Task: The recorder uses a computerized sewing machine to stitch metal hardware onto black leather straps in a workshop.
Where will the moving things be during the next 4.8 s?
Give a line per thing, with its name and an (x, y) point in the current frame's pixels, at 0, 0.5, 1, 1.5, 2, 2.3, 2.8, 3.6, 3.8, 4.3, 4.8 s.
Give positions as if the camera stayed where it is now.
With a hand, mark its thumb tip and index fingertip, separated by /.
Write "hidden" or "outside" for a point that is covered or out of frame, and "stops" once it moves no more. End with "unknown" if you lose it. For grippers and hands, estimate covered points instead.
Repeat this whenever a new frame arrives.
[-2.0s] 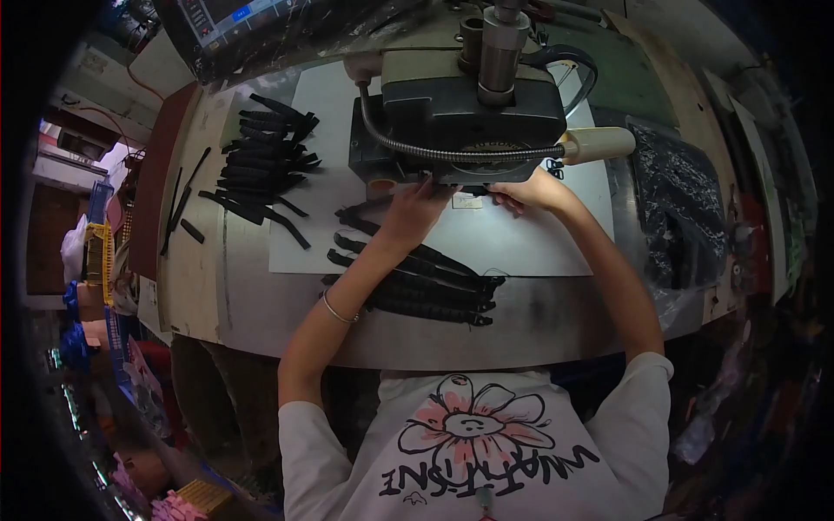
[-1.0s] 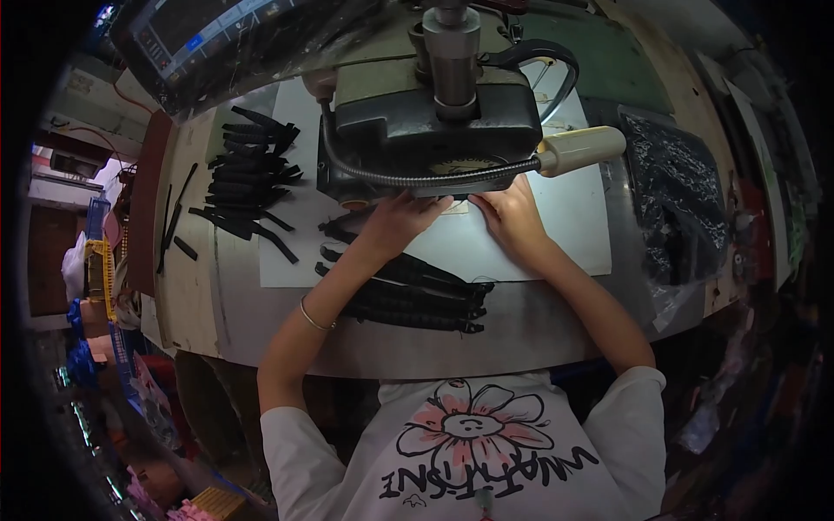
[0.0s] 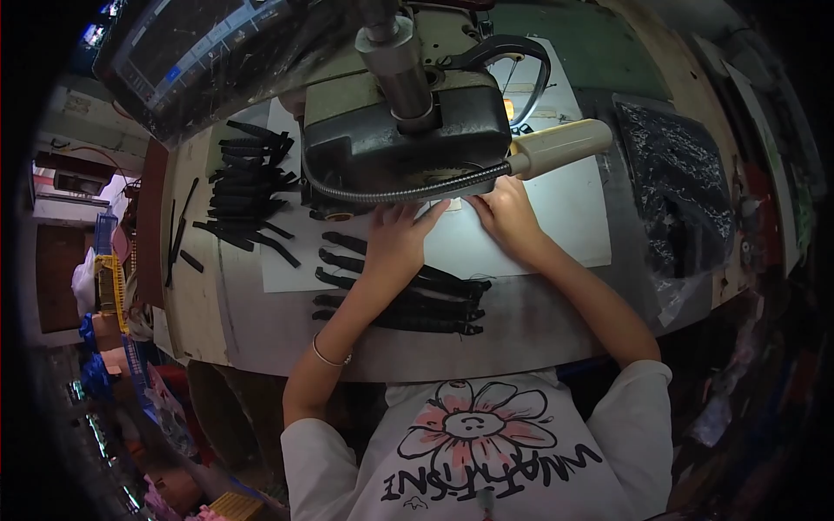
black leather strap: (378, 208) (376, 205) (385, 208) (410, 218) (388, 267) (397, 265) stops
black leather strap: (224, 236) (224, 236) (224, 236) (224, 236) (224, 236) (215, 239) (221, 237) (238, 254) (273, 271) (424, 253) (495, 240)
left hand: (413, 227)/(446, 199) (415, 226)/(444, 200) (421, 227)/(440, 203) (439, 227)/(431, 215) (321, 251)/(317, 243) (247, 240)/(246, 231) (222, 241)/(231, 227) (217, 251)/(220, 247) (246, 258)/(248, 256) (392, 253)/(395, 249) (439, 254)/(442, 229)
right hand: (467, 197)/(467, 192) (468, 196)/(476, 193) (475, 205)/(477, 196) (461, 210)/(462, 211) (487, 266)/(477, 255) (487, 254)/(479, 243) (430, 276)/(417, 269) (264, 257)/(265, 245) (309, 274)/(308, 260) (495, 243)/(491, 236) (521, 232)/(516, 229)

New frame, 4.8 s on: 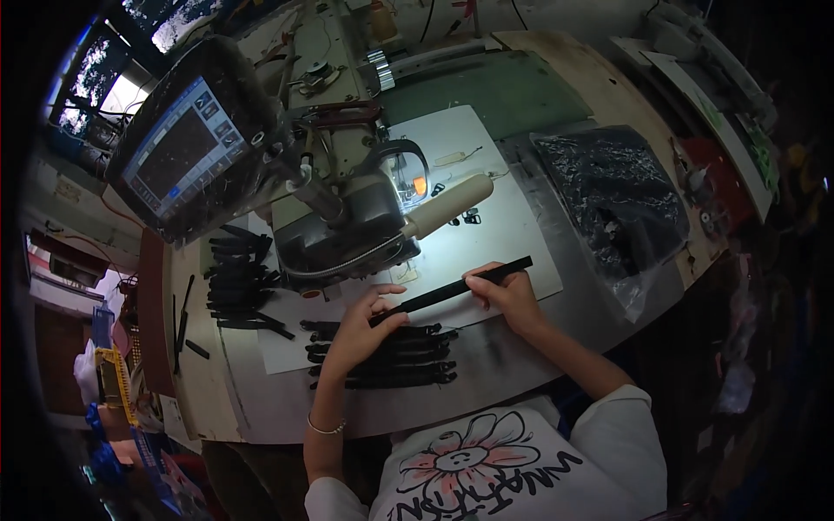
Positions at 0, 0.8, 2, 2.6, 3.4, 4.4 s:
black leather strap: (446, 292) (378, 303) (370, 304) (365, 308) (364, 309) (357, 306)
small black metal buckle: hidden hidden (439, 328) (450, 280) (435, 285) (425, 291)
left hand: (405, 315)/(404, 294) (343, 310)/(338, 301) (437, 332)/(432, 335) (429, 291)/(421, 288) (430, 292)/(425, 289) (423, 301)/(419, 286)
right hand: (470, 280)/(466, 279) (461, 228)/(459, 216) (448, 330)/(449, 330) (454, 285)/(460, 282) (440, 292)/(448, 292) (432, 293)/(434, 290)

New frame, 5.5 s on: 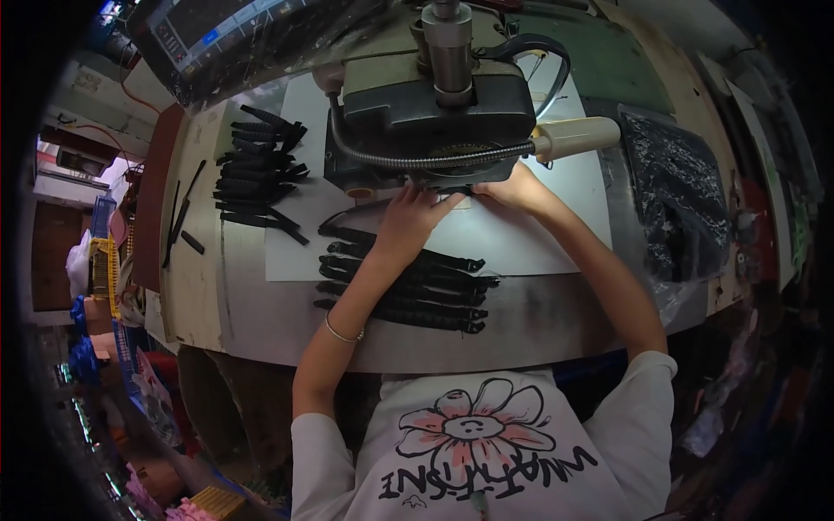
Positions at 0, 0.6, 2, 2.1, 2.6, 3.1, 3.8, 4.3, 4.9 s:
black leather strap: (394, 203) (393, 201) (389, 207) (390, 208) (394, 204) (396, 216) (385, 276) (425, 229) (417, 227)
small black metal buckle: (472, 190) (470, 193) hidden hidden hidden (455, 241) hidden hidden (330, 226)
small black metal buckle: hidden hidden hidden hidden hidden hidden hidden (544, 166) (532, 182)
left hand: (437, 209)/(457, 192) (434, 212)/(454, 193) (434, 229)/(453, 197) (431, 225)/(449, 194) (420, 236)/(430, 220) (446, 235)/(476, 240) (344, 306)/(345, 302) (365, 229)/(360, 211) (492, 224)/(493, 213)
right hand: (470, 187)/(479, 186) (477, 196)/(479, 191) (479, 205)/(478, 193) (479, 199)/(479, 189) (481, 202)/(487, 189) (468, 246)/(476, 240) (417, 250)/(425, 238) (548, 177)/(552, 160) (539, 190)/(542, 186)

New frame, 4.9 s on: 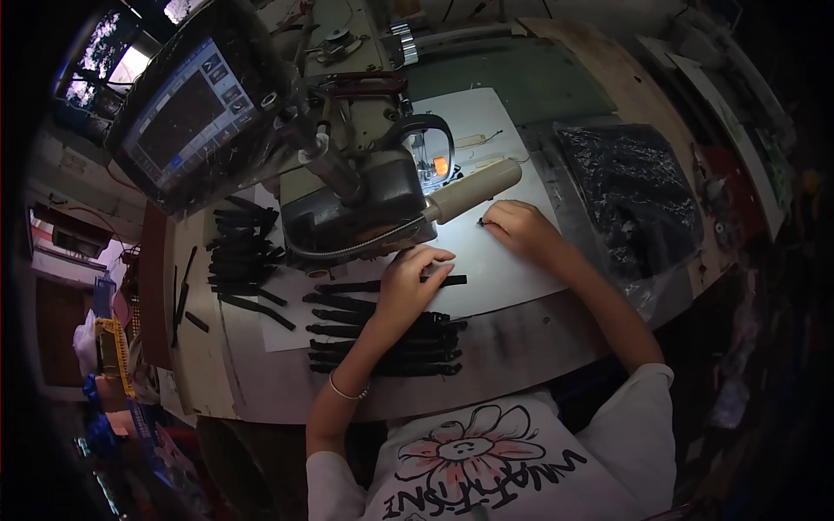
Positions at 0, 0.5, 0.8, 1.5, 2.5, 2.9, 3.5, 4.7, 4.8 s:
black leather strap: (383, 285) (375, 286) (388, 281) (393, 274) (365, 295) (362, 290) (364, 292) (367, 287) (366, 280)
small black metal buckle: (308, 297) (315, 289) (322, 283) hidden (308, 294) stops
small black metal buckle: (482, 221) (455, 259) (467, 255) (423, 268) (443, 279) (441, 276) (437, 275) (443, 280) (443, 266)
left hand: (450, 270)/(449, 259) (447, 267)/(447, 268) (456, 272)/(449, 262) (421, 269)/(419, 268) (421, 289)/(412, 288) (429, 286)/(421, 285) (433, 287)/(428, 284) (426, 288)/(419, 271) (416, 282)/(414, 266)
right hand: (491, 227)/(492, 222) (462, 258)/(458, 249) (471, 255)/(470, 256) (431, 280)/(436, 274) (448, 274)/(450, 275) (445, 279)/(457, 278) (442, 284)/(449, 280) (443, 281)/(447, 281) (443, 264)/(443, 268)

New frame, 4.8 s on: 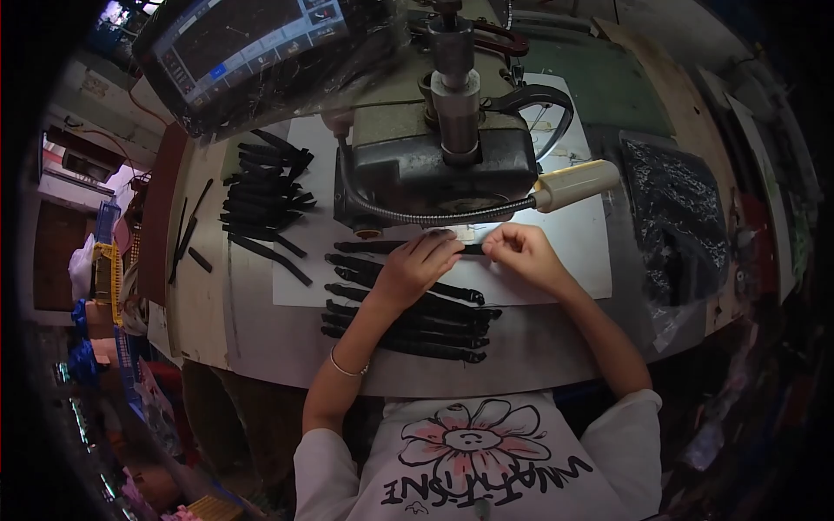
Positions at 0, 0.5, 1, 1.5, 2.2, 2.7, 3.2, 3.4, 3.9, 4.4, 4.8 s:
black leather strap: (401, 247) (396, 232) (396, 232) (399, 233) (397, 229) (397, 232) (397, 228) (399, 228) (414, 243) (416, 284) (424, 282)
small black metal buckle: (338, 246) (329, 248) (329, 249) (330, 248) (332, 238) (333, 237) (330, 231) hidden hidden hidden (336, 262)
small black metal buckle: (486, 249) (471, 221) (469, 222) hidden hidden hidden hidden (478, 224) (485, 244) (486, 297) (495, 294)
left hand: (455, 259)/(458, 242) (441, 230)/(451, 216) (444, 234)/(461, 219) (442, 239)/(460, 223) (427, 261)/(471, 234) (427, 263)/(471, 233) (428, 261)/(472, 235) (435, 251)/(458, 227) (464, 252)/(458, 243) (410, 282)/(400, 272) (273, 259)/(268, 245)
right hand: (486, 247)/(485, 250) (473, 216)/(486, 206) (472, 224)/(487, 208) (482, 226)/(477, 214) (485, 226)/(487, 216) (485, 232)/(485, 218) (485, 225)/(491, 221) (490, 233)/(493, 219) (488, 235)/(485, 242) (505, 294)/(498, 286) (508, 281)/(504, 272)

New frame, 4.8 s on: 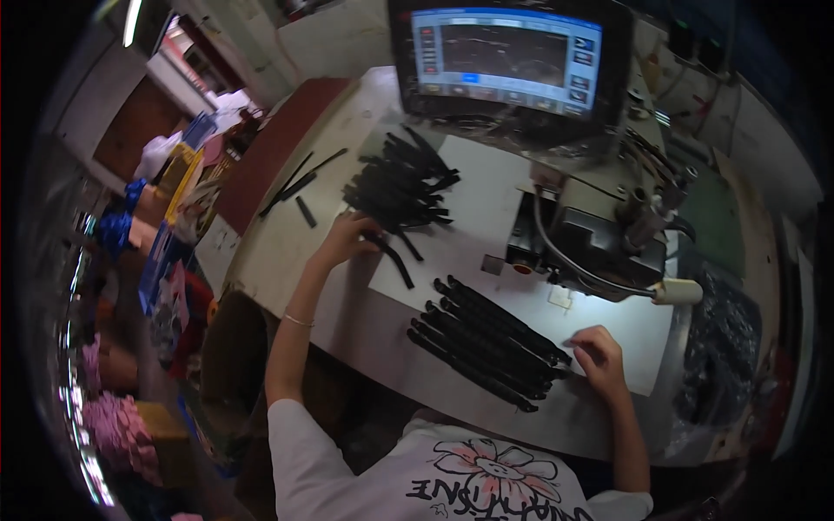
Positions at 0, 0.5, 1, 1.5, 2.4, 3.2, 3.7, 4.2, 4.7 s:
black leather strap: (386, 247) (388, 244) (531, 319) (532, 318) (509, 304) (517, 306) (512, 309) (512, 305) (507, 298)
small black metal buckle: hidden hidden hidden hidden (576, 332) (552, 333) (550, 326) (548, 321) (576, 318)
left hand: (375, 249)/(376, 235) (372, 252)/(381, 244) (532, 331)/(532, 321) (543, 331)/(546, 317) (565, 330)/(559, 331) (538, 331)/(537, 317) (523, 324)/(526, 311) (523, 313)/(524, 308) (556, 317)/(552, 310)
right hand: (576, 351)/(576, 343) (498, 368)/(511, 326) (562, 338)/(563, 336) (606, 275)/(609, 274) (581, 338)/(581, 336) (557, 346)/(562, 339) (545, 340)/(550, 334) (544, 332)/(548, 328) (577, 326)/(581, 326)

